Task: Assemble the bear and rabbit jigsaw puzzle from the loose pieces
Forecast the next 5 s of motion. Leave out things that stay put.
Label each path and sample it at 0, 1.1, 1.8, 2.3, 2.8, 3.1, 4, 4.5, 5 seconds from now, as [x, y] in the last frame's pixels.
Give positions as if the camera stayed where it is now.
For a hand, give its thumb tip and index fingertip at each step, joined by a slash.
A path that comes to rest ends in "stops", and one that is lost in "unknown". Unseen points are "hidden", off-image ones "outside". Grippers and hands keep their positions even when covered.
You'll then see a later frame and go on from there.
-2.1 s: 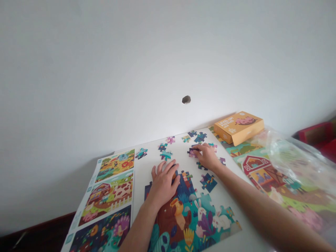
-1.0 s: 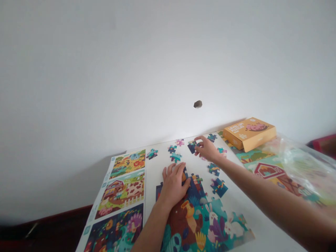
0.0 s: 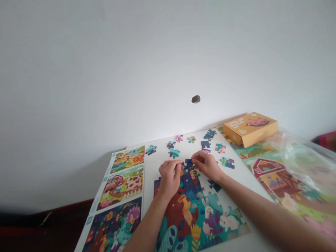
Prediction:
dark blue puzzle piece with green edge: [189, 163] [190, 161] [190, 163] [190, 163] [196, 158] [192, 151] stops
left hand: [179, 165]/[183, 164] [183, 171]/[186, 162] [183, 172]/[185, 162] [182, 171]/[185, 160] [179, 171]/[185, 162] [179, 171]/[186, 163] [191, 177]/[192, 168] [188, 176]/[191, 167] [176, 171]/[184, 164]
right hand: [193, 161]/[192, 160] [196, 162]/[194, 157] [196, 164]/[193, 159] [196, 164]/[193, 158] [203, 154]/[198, 150] [203, 154]/[200, 149] [197, 158]/[192, 153] [213, 152]/[208, 144] [205, 151]/[205, 144]

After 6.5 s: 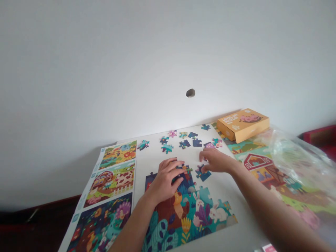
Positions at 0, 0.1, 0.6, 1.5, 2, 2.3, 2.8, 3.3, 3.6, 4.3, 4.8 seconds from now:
blue and teal patterned puzzle piece: [203, 173] [203, 173] [202, 170] [200, 166] [199, 163] [198, 161] [192, 161] [193, 155] stops
left hand: [180, 177]/[186, 172] [182, 181]/[189, 176] [184, 184]/[190, 178] [189, 183]/[192, 176] [187, 184]/[191, 177] [185, 181]/[190, 177] [185, 181]/[190, 176] [181, 177]/[186, 169] stops
right hand: [203, 171]/[201, 162] [203, 169]/[201, 162] [205, 177]/[200, 164] [202, 168]/[202, 163] [201, 161]/[202, 158] [201, 165]/[199, 157] [197, 164]/[193, 156] [197, 159]/[195, 151] [211, 146]/[208, 141] [217, 144]/[216, 140] [210, 158]/[212, 151]

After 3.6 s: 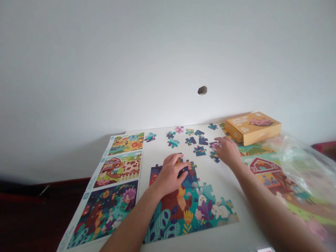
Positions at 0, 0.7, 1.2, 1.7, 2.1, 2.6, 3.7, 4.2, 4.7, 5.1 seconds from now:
blue puzzle piece with orange streak: [215, 157] [215, 157] [214, 154] [190, 152] [188, 152] [187, 155] stops
left hand: [185, 171]/[191, 165] [184, 171]/[191, 165] [184, 171]/[191, 165] [185, 171]/[185, 150] [185, 170]/[184, 150] [185, 170]/[184, 150] [185, 168]/[183, 157] [185, 169]/[184, 157] [186, 169]/[187, 162] [186, 169]/[188, 163]
right hand: [217, 145]/[215, 140] [223, 145]/[223, 140] [215, 157]/[217, 151] [195, 150]/[192, 148] [194, 151]/[190, 148] [192, 151]/[189, 148] [187, 159]/[184, 155] [192, 155]/[185, 153] [193, 158]/[186, 155] [194, 158]/[187, 154]

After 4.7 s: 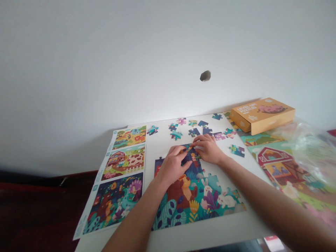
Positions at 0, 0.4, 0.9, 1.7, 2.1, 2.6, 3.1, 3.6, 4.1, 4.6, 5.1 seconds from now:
blue puzzle piece with orange streak: [190, 148] [190, 149] [190, 149] [188, 148] [191, 148] [196, 142] [198, 143] [199, 143] hidden hidden hidden
teal puzzle piece: [153, 130] [153, 130] [153, 130] [153, 130] [153, 130] [153, 130] [153, 130] [153, 130] [153, 130] [153, 132] [170, 130]
left hand: [190, 161]/[191, 154] [190, 160]/[192, 154] [185, 158]/[191, 154] [179, 155]/[187, 149] [177, 157]/[186, 152] [180, 155]/[187, 151] [180, 155]/[187, 151] [181, 156]/[187, 151] [185, 158]/[189, 149] [193, 166]/[196, 156] [191, 163]/[193, 154]
right hand: [197, 149]/[190, 146] [197, 149]/[190, 146] [192, 152]/[187, 148] [191, 152]/[184, 149] [190, 151]/[189, 145] [197, 144]/[195, 140] [202, 144]/[198, 140] [202, 144]/[199, 141] [179, 137]/[178, 135] [151, 137]/[151, 132] [167, 135]/[166, 130]

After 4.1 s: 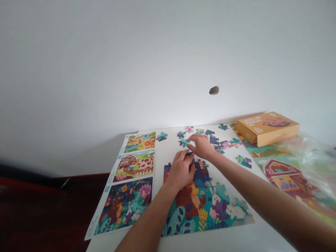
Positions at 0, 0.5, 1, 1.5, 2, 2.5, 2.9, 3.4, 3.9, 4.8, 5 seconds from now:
teal puzzle piece: [162, 137] [162, 138] [179, 137] [207, 149] [206, 148] [205, 148] [206, 148] stops
purple and pink puzzle piece: hidden hidden [177, 146] [178, 146] [177, 150] [175, 149] [180, 147] [176, 153] [177, 155] [173, 152] [171, 156]
left hand: [193, 165]/[197, 156] [201, 174]/[203, 163] [199, 171]/[201, 161] [180, 155]/[180, 147] [178, 154]/[177, 149] [174, 151]/[175, 146] [176, 151]/[180, 143] [170, 157]/[180, 149] [177, 160]/[175, 155] [173, 156]/[173, 147] [170, 158]/[173, 150]
right hand: [188, 144]/[186, 142] [160, 143]/[160, 138] [176, 141]/[175, 137] [207, 148]/[204, 147] [207, 151]/[204, 142] [208, 148]/[204, 143] [210, 148]/[208, 140] [212, 148]/[211, 139] [211, 149]/[210, 142] stops

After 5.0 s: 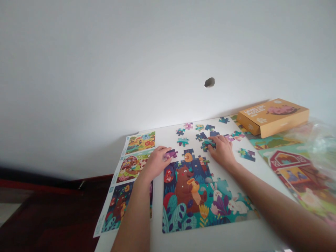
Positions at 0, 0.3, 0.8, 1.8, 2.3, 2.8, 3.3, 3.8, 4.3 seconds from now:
purple and pink puzzle piece: [171, 154] [172, 156] [171, 156] [171, 148] [181, 148] [194, 153] [201, 147] [200, 148] [221, 146]
left hand: [171, 156]/[173, 148] [170, 159]/[176, 152] [168, 155]/[174, 147] [166, 149]/[169, 143] [176, 149]/[180, 147] [187, 154]/[192, 150] [171, 155]/[177, 146] [168, 154]/[162, 152] [167, 154]/[162, 152]
right hand: [211, 145]/[209, 139] [211, 145]/[209, 139] [211, 145]/[208, 141] [210, 146]/[208, 144] [205, 146]/[204, 143] [199, 153]/[201, 154] [207, 147]/[204, 146] [206, 148]/[203, 147] [232, 139]/[224, 137]

